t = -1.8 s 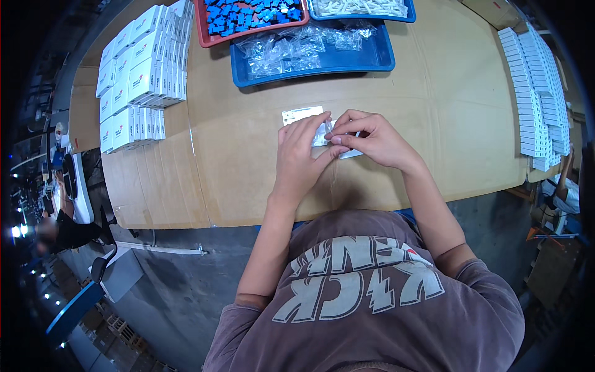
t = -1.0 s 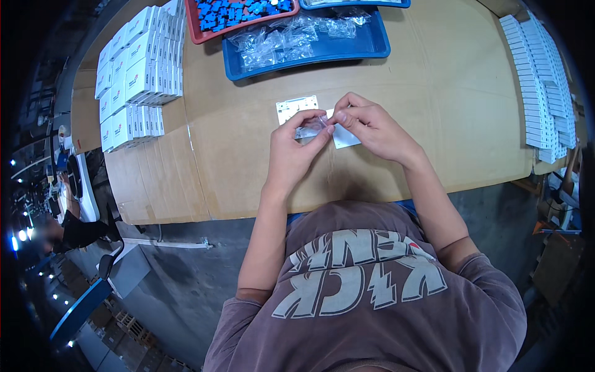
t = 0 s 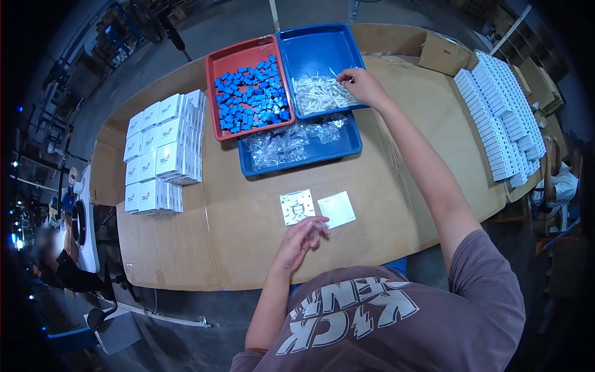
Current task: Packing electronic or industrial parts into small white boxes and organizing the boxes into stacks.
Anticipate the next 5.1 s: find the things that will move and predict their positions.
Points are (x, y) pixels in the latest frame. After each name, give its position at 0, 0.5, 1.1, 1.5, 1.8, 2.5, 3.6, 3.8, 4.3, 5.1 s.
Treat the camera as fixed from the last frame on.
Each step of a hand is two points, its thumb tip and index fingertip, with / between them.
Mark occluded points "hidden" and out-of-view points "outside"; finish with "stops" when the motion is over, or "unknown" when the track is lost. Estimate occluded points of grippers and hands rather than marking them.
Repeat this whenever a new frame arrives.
small clear plastic bag: (319, 228) (324, 235) (316, 232) (313, 229) (316, 225) (310, 224) (312, 219) (306, 218) (313, 219) (312, 222)
small white plastic wall plug: hidden hidden hidden hidden hidden (338, 83) (342, 133) (327, 191) (312, 209) hidden
left hand: (310, 221)/(327, 222) (318, 229)/(332, 229) (312, 224)/(326, 222) (306, 222)/(323, 218) (308, 217)/(326, 214) (303, 219)/(318, 213) (300, 211)/(319, 206) (296, 210)/(315, 206) (303, 209)/(319, 207) (301, 210)/(315, 206)
right hand: (343, 82)/(339, 79) (334, 86)/(331, 86) (338, 79)/(335, 75) (347, 57)/(345, 54) (345, 75)/(344, 72) (341, 84)/(339, 84) (348, 130)/(344, 125) (332, 190)/(328, 187) (319, 209)/(316, 206) (304, 209)/(305, 218)

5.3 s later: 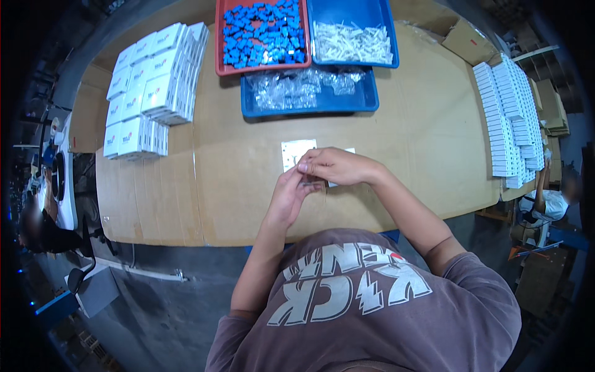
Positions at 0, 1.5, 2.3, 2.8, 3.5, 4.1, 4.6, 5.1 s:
small clear plastic bag: (311, 180) (307, 175) (324, 176) (321, 174) (318, 177) (316, 179) (308, 178) (305, 180)
small white plastic wall plug: hidden (354, 69) (328, 178) (319, 181) hidden hidden (305, 187) (302, 189)
left hand: (301, 164)/(315, 162) (293, 166)/(314, 164) (319, 165)/(332, 166) (315, 160)/(331, 161) (311, 162)/(328, 160) (310, 169)/(325, 164) (295, 169)/(318, 167) (296, 172)/(316, 168)
right hand: (302, 167)/(301, 172) (358, 72)/(355, 67) (336, 168)/(327, 166) (330, 175)/(326, 176) (316, 167)/(310, 169) (314, 187)/(317, 180) (337, 94)/(334, 92) (372, 32)/(368, 29)

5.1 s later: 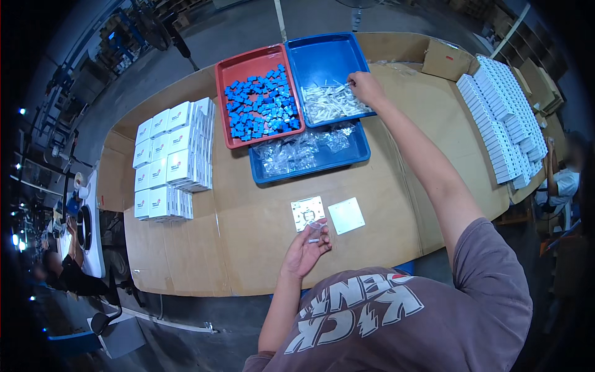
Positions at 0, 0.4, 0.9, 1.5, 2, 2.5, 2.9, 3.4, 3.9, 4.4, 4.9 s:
small clear plastic bag: (315, 232) (318, 232) (323, 229) (321, 222) (322, 222) (322, 226) (323, 225) (322, 228) (323, 225) (329, 231) (323, 234)
small white plastic wall plug: (313, 241) (316, 240) (320, 237) (320, 230) (319, 230) (320, 232) hidden hidden hidden hidden hidden
small white plastic wall plug: hidden (347, 82) (345, 96) (329, 189) (319, 207) (322, 218) hidden hidden hidden hidden hidden
left hand: (306, 226)/(324, 221) (308, 225)/(326, 220) (312, 222)/(329, 216) (309, 214)/(328, 208) (309, 215)/(326, 210) (313, 217)/(329, 216) (314, 217)/(328, 215) (310, 217)/(327, 217) (314, 221)/(329, 216) (322, 228)/(335, 223) (315, 227)/(332, 224)
right hand: (354, 84)/(350, 81) (349, 82)/(347, 77) (349, 98)/(343, 94) (332, 192)/(328, 187) (324, 204)/(321, 199) (327, 216)/(325, 216) (320, 214)/(316, 219) (315, 218)/(314, 223) (317, 210)/(317, 219) (354, 80)/(351, 77) (352, 80)/(353, 77)

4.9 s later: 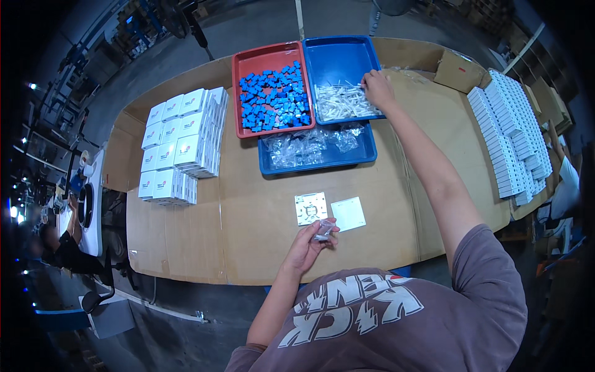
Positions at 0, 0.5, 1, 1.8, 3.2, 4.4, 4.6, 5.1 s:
small clear plastic bag: (324, 231) (319, 220) (326, 219) (326, 225) (317, 227) (327, 220) stops
small white plastic wall plug: (363, 86) (346, 129) (330, 204) hidden hidden hidden hidden hidden
small white plastic wall plug: hidden hidden hidden hidden (335, 85) (332, 205) (324, 209) hidden
left hand: (316, 223)/(333, 222) (306, 215)/(325, 211) (316, 210)/(333, 208) (316, 214)/(329, 211) (305, 220)/(323, 217) (315, 212)/(332, 209) stops
right hand: (364, 83)/(365, 81) (353, 132)/(349, 130) (336, 202)/(334, 198) (325, 215)/(320, 218) (339, 84)/(335, 83) (338, 201)/(335, 198) (329, 208)/(328, 208) (331, 218)/(330, 215)

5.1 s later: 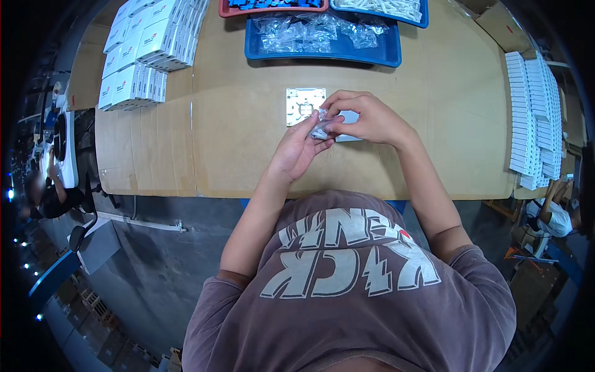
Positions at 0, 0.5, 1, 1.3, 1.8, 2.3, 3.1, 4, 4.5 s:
small clear plastic bag: (322, 126) (327, 124) (332, 115) (323, 114) (325, 116) (323, 115) (322, 118) (319, 122) (317, 122)
left hand: (312, 113)/(330, 115) (320, 118)/(333, 123) (314, 110)/(316, 106) (308, 109)/(312, 106) (313, 111)/(312, 107) (312, 110)/(310, 108) (308, 111)/(306, 108) unknown
right hand: (333, 122)/(331, 119) (332, 118)/(336, 115) (335, 104)/(335, 88) (331, 104)/(328, 99) (331, 103)/(330, 101) (329, 102)/(326, 100) (327, 102)/(324, 101) (323, 108)/(320, 107) (324, 110)/(321, 107)

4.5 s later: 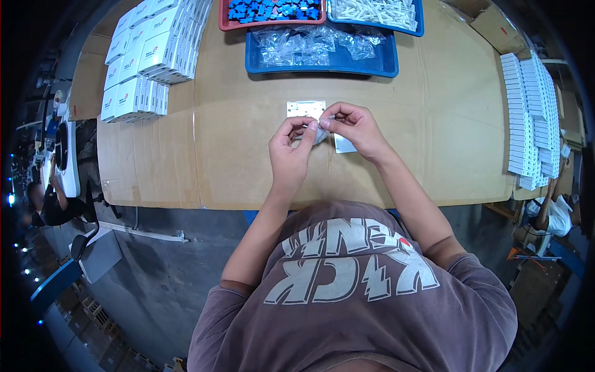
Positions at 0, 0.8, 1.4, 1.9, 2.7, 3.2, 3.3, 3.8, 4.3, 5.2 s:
small clear plastic bag: (318, 134) (322, 126) (321, 123) (329, 118) (312, 120) (314, 126) (312, 126) (312, 123) (306, 118) (309, 127)
left hand: (314, 125)/(313, 122) (309, 120)/(310, 117) (310, 119)/(319, 120) (315, 121)/(315, 119) (306, 123)/(304, 109) (308, 124)/(306, 114) (312, 127)/(311, 117) (306, 132)/(304, 116) (295, 122)/(295, 112) (297, 145)/(300, 129)
right hand: (324, 122)/(321, 119) (331, 114)/(326, 113) (337, 117)/(329, 114) (329, 127)/(331, 103) (326, 123)/(322, 102) (325, 125)/(321, 111) (324, 126)/(320, 112) (326, 124)/(320, 113) (320, 119)/(319, 111) (323, 133)/(324, 130)

